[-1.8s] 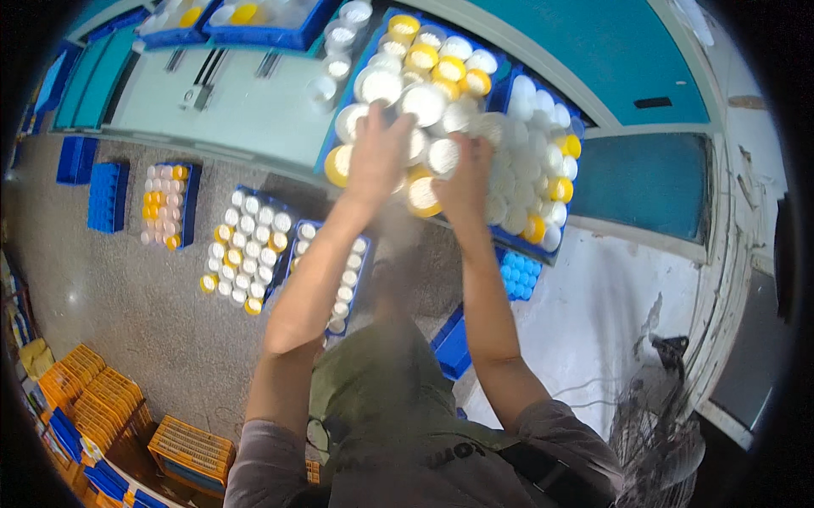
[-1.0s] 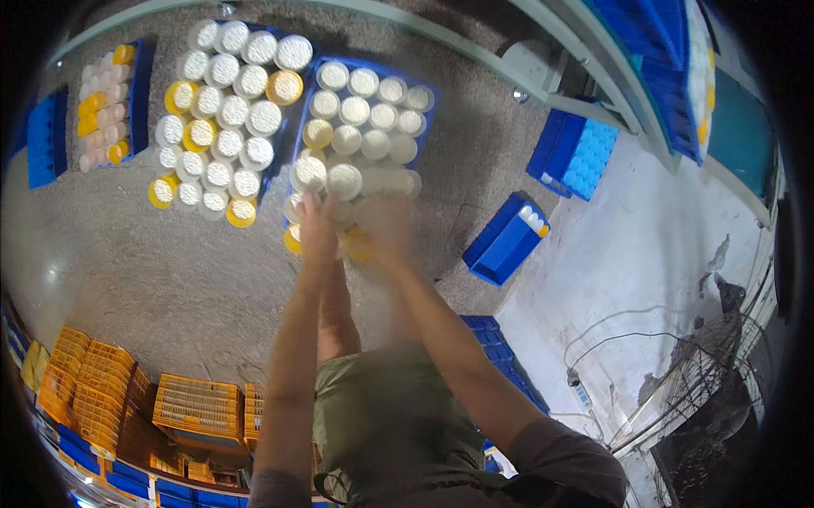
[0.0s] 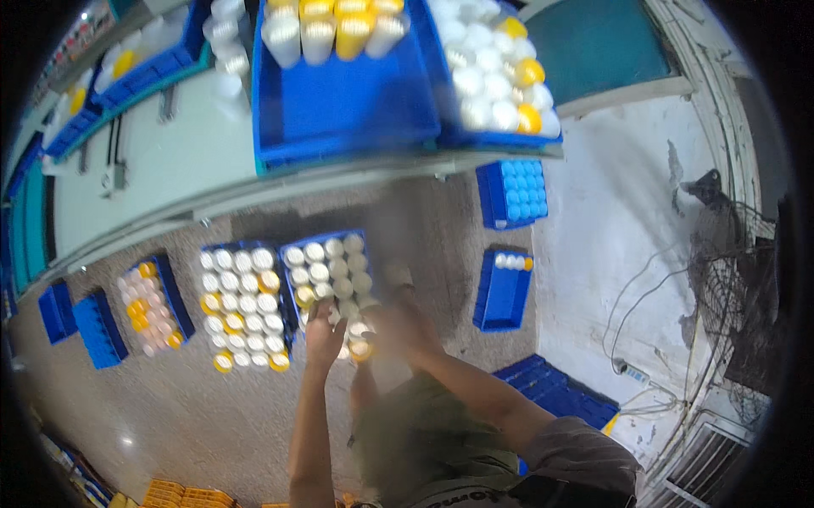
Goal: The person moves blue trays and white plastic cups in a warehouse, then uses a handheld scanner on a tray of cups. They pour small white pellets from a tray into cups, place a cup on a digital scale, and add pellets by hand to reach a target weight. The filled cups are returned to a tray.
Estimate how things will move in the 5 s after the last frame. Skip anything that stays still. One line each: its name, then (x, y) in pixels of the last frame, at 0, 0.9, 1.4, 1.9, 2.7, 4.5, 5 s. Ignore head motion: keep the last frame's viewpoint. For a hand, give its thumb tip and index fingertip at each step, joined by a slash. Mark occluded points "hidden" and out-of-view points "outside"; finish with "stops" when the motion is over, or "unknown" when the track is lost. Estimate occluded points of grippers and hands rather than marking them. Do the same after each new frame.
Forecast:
bunch of white and yellow filled cups: (334, 25) (328, 16) (424, 138) (394, 316) (330, 273) (321, 272) (321, 272)
bunch of three filled white cups: (510, 262) (510, 262) (510, 262) (510, 262) (510, 262) (502, 266) (526, 291)
left hand: (346, 325)/(333, 296) (285, 52)/(289, 16) (335, 215)/(351, 120) (380, 338)/(381, 307) (314, 303)/(310, 269) unknown
right hand: (374, 330)/(370, 310) (330, 19)/(331, 10) (455, 189)/(449, 129) (414, 328)/(406, 304) (357, 279)/(346, 257) (490, 269)/(494, 269) (522, 301)/(529, 304)

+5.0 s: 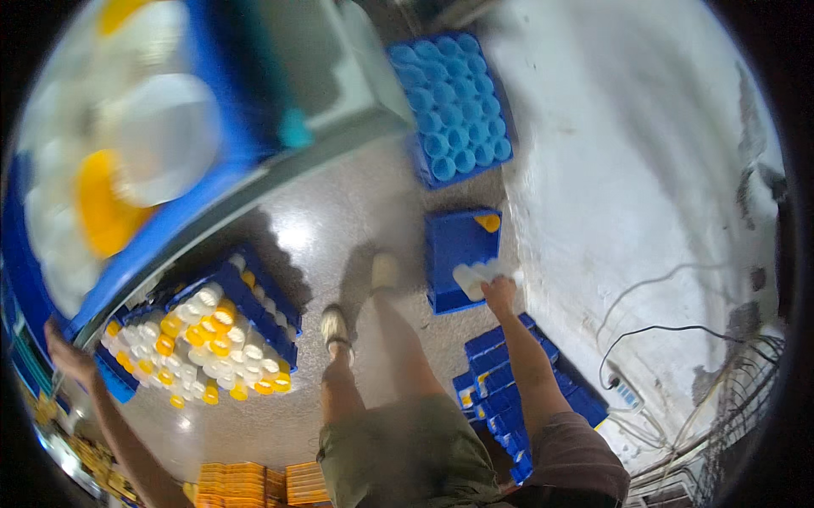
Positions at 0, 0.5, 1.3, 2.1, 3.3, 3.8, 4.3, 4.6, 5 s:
bunch of three filled white cups: (481, 277) (487, 305) hidden hidden hidden hidden hidden hidden hidden
bunch of empty translucent cups: hidden hidden hidden hidden hidden (35, 261) (19, 273) stops
left hand: (56, 330)/(49, 313) (103, 302)/(104, 300) (108, 65)/(98, 91) unknown
right hand: (481, 284)/(492, 285) (502, 319)/(519, 310) (154, 47)/outside unknown

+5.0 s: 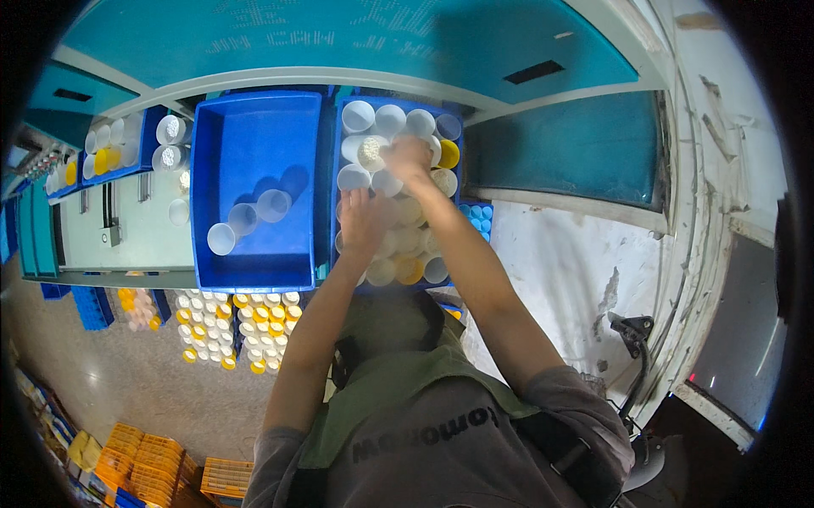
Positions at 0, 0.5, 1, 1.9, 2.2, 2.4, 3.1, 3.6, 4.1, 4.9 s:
white cup of pellets: hidden hidden (411, 152) (420, 175) (355, 229) (299, 255) (299, 271) (299, 269) (303, 308) (364, 298)
empty translucent cup: (272, 206) (272, 206) (272, 206) (272, 206) (272, 206) (272, 206) (272, 206) (272, 206) (274, 198) (414, 152)
left hand: (390, 215)/(377, 190) (375, 206)/(369, 172) (373, 185)/(368, 146) (404, 212)/(383, 162) (375, 247)/(347, 210) (323, 266)/(291, 238) (321, 287)/(298, 257) (319, 284)/(296, 254) (324, 317)/(301, 288) (386, 307)/(370, 290)
right hand: (383, 151)/(392, 152) (399, 160)/(408, 157) (416, 181)/(427, 156) (431, 207)/(425, 198) (438, 226)/(445, 205) (435, 241)/(439, 228) (392, 277)/(385, 275) (391, 278)/(381, 276) (287, 209)/(277, 198) (399, 168)/(412, 161)

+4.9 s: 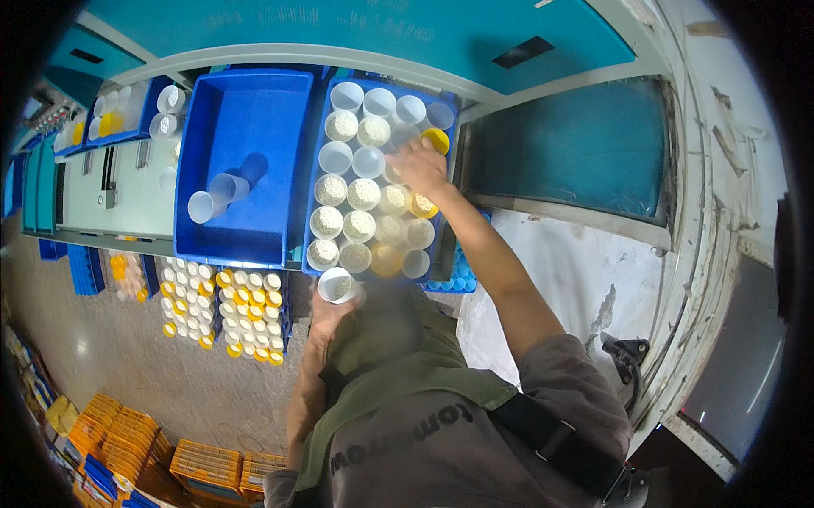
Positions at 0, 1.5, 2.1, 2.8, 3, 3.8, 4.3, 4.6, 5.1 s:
white cup of pellets: (337, 286) (288, 299) (264, 310) (250, 489) (251, 494) (194, 470) (116, 440) (80, 403) (42, 339)
empty translucent cup: (403, 140) (395, 193) hidden hidden hidden hidden hidden hidden hidden
blue tray of white pellets: hidden (404, 138) (345, 165) (259, 403) (271, 462) (207, 473) (120, 446) (90, 407) (53, 343)
left hand: (359, 299)/(346, 280) (317, 314)/(284, 269) (299, 327)/(259, 280) (261, 492)/(227, 471) (263, 500)/(235, 475) (201, 468)/(187, 458) (121, 440)/(113, 429) (87, 407)/(79, 394) (49, 344)/(42, 329)
right hand: (388, 157)/(403, 152) (437, 170)/(445, 165) (428, 230)/(412, 226) (302, 389)/(292, 390) (295, 442)/(287, 445) (227, 478)/(221, 473) (134, 454)/(130, 447) (62, 401)/(60, 397) (54, 132)/(56, 110)

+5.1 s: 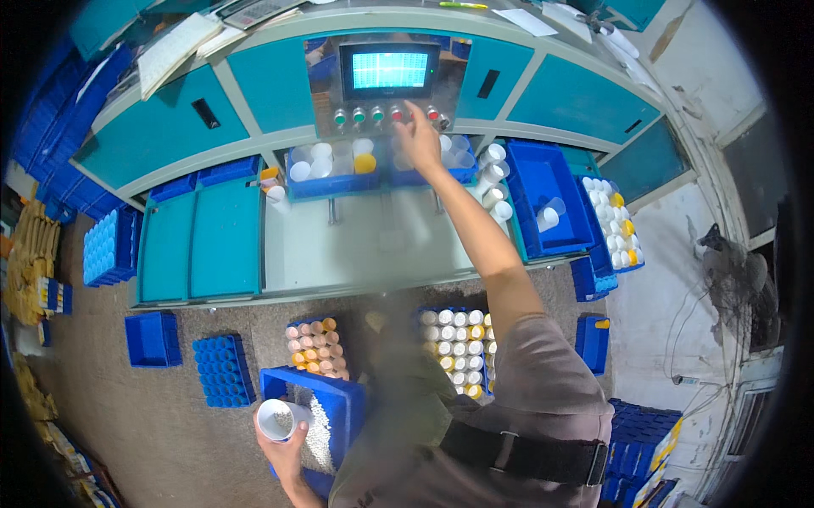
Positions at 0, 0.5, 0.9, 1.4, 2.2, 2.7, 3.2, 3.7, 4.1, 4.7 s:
white cup of pellets: (280, 420) (269, 352) (269, 341) (266, 333) (266, 331) (267, 333) (269, 329) (273, 335) (280, 388) outside
blue tray of white pellets: (315, 422) (307, 357) (307, 348) (304, 342) (306, 339) (307, 339) (309, 338) (314, 342) (321, 391) (286, 495)
left hand: (306, 423)/(274, 406) (296, 353)/(263, 337) (298, 341)/(265, 325) (293, 334)/(259, 317) (294, 331)/(262, 317) (294, 331)/(261, 317) (297, 329)/(264, 316) (302, 335)/(267, 320) (310, 389)/(276, 372) outside
right hand: (399, 129)/(406, 109) (395, 122)/(401, 95) (397, 117)/(404, 92) (397, 114)/(399, 93) (401, 103)/(403, 75) (395, 101)/(400, 71) (405, 99)/(409, 68) (403, 97)/(409, 80) (334, 310)/(324, 314) (285, 478)/(265, 452)

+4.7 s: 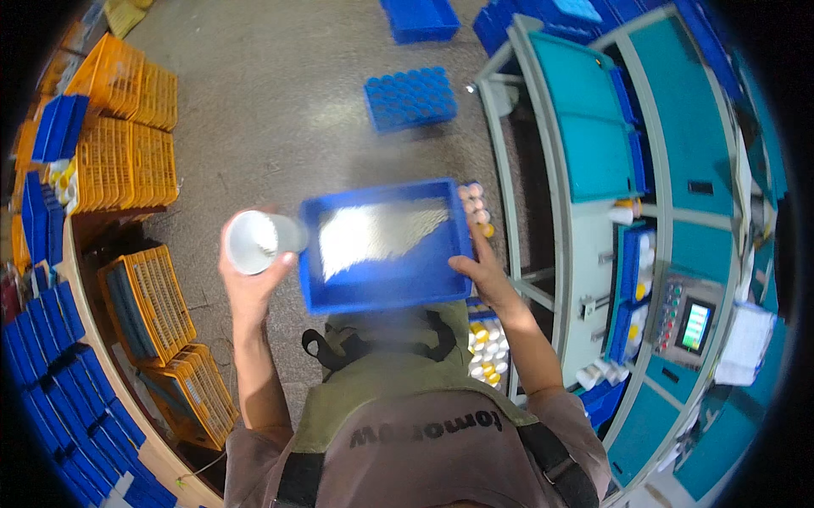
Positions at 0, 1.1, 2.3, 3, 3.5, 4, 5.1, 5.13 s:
white cup of pellets: (258, 240) (171, 4) hidden hidden hidden hidden hidden hidden
blue tray of white pellets: (385, 245) outside hidden hidden hidden hidden hidden hidden
left hand: (293, 252)/(260, 214) (185, 1)/(159, 1) unknown
right hand: (454, 263)/(456, 218) outside unknown

